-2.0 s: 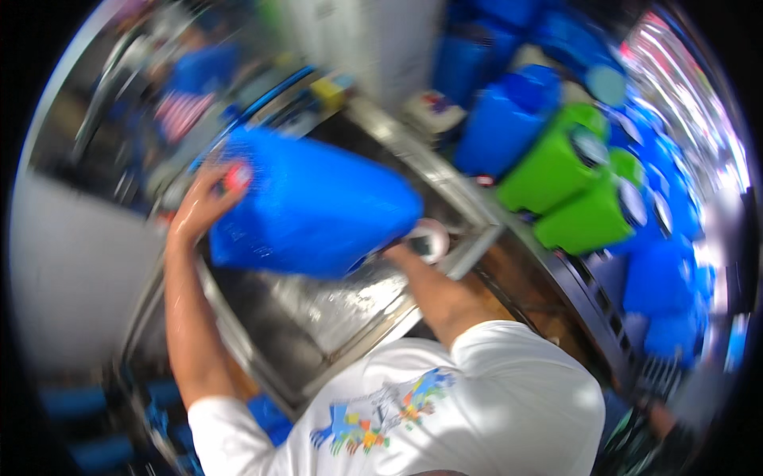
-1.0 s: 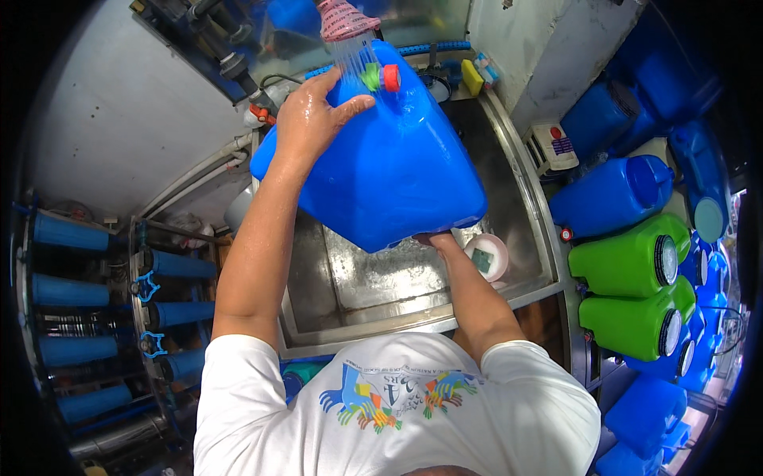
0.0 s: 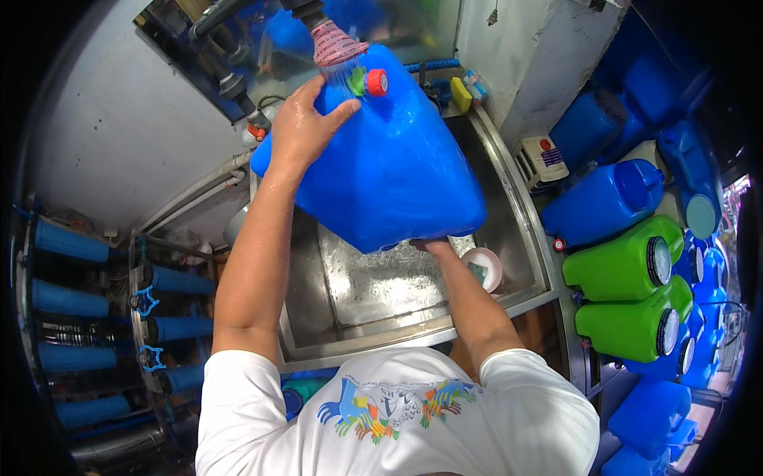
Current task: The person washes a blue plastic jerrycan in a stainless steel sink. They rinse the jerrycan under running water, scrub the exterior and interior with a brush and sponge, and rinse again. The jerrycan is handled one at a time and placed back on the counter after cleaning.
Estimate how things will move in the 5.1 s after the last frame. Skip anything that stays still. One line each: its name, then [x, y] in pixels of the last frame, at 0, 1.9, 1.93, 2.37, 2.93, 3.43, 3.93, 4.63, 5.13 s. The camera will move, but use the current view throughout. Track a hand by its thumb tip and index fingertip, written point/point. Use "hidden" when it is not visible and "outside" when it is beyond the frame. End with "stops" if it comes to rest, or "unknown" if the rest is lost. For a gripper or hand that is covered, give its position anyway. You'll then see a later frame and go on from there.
blue plastic jerrycan with red spigot: [372, 157] [366, 165] [366, 165] [361, 166] [363, 165] [363, 162] [363, 165] [401, 173] [400, 236]
right hand: [413, 226]/[413, 219] [410, 231]/[411, 222] [410, 231]/[411, 221] [411, 228]/[411, 221] [413, 226]/[411, 221] [412, 222]/[409, 219] [413, 221]/[408, 220] [449, 247]/[451, 241] [413, 237]/[423, 226]

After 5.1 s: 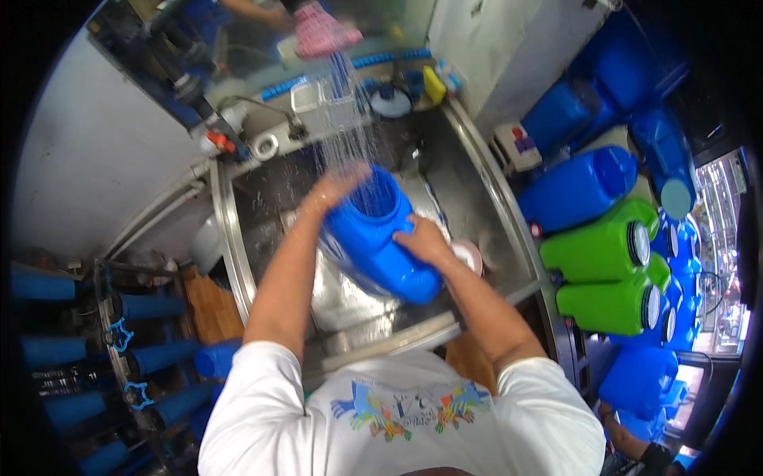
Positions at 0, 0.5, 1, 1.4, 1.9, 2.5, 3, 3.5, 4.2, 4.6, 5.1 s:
blue plastic jerrycan with red spigot: [379, 238] [373, 234] [378, 232] [383, 227] [374, 236] [380, 236] [370, 222] [354, 214] [349, 205] [339, 212] [344, 214]
left hand: [364, 176]/[361, 168] [381, 179]/[359, 162] [374, 181]/[360, 164] [356, 176]/[342, 163] [311, 182]/[311, 176] [305, 172]/[328, 168] [349, 237]/[340, 235] [277, 261]/[304, 259] [278, 254]/[301, 247] [282, 250]/[293, 247] [292, 227]/[292, 222]
right hand: [394, 239]/[402, 225] [369, 236]/[386, 220] [364, 236]/[375, 221] [375, 209]/[383, 199] [317, 197]/[318, 187] [333, 188]/[340, 183] [369, 216]/[378, 213] [412, 183]/[407, 188] [390, 121]/[380, 127] [344, 157]/[343, 161] [357, 195]/[345, 184]

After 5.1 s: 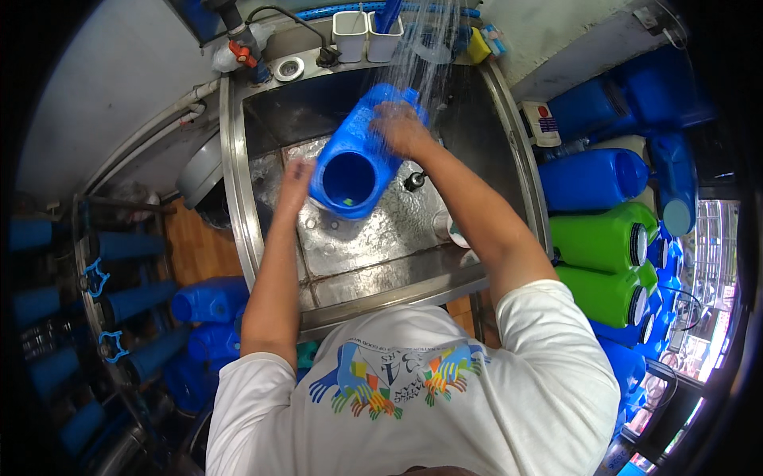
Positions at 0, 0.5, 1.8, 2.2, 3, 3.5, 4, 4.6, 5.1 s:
blue plastic jerrycan with red spigot: [365, 152] [402, 153] [369, 166] [390, 169] [393, 136] [391, 164] [398, 143] [398, 178] [391, 113]
left hand: [306, 158]/[304, 154] [367, 182]/[370, 166] [286, 135]/[291, 118] [350, 192]/[353, 174] [296, 173]/[306, 172] [295, 175]/[313, 176] [297, 171]/[315, 176] [297, 177]/[318, 181] [283, 166]/[300, 162]
right hand: [382, 135]/[371, 121] [423, 120]/[426, 117] [370, 170]/[366, 147] [389, 187]/[397, 156] [452, 142]/[457, 121] [452, 135]/[456, 119] [455, 123]/[461, 106] [453, 126]/[457, 113] [461, 120]/[463, 101]

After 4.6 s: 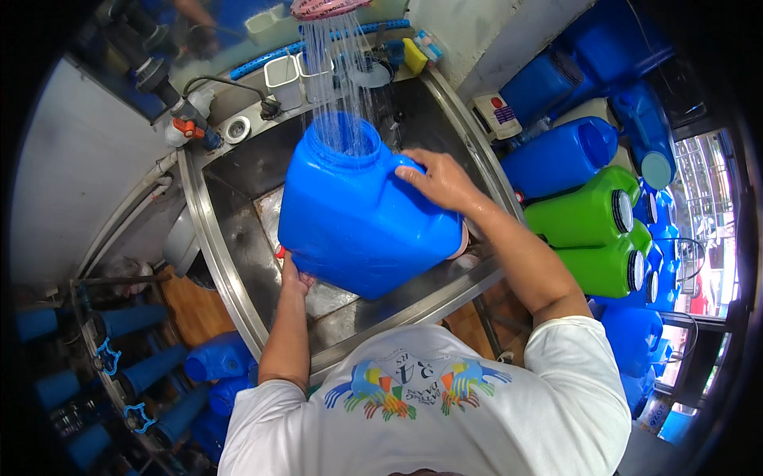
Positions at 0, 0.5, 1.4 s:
blue plastic jerrycan with red spigot: [364, 212] [340, 152] [327, 202]
left hand: [272, 229]/[293, 227] [255, 223]/[271, 215] [185, 141]/[220, 135]
right hand: [396, 157]/[400, 139] [400, 150]/[401, 128] [361, 200]/[370, 186]

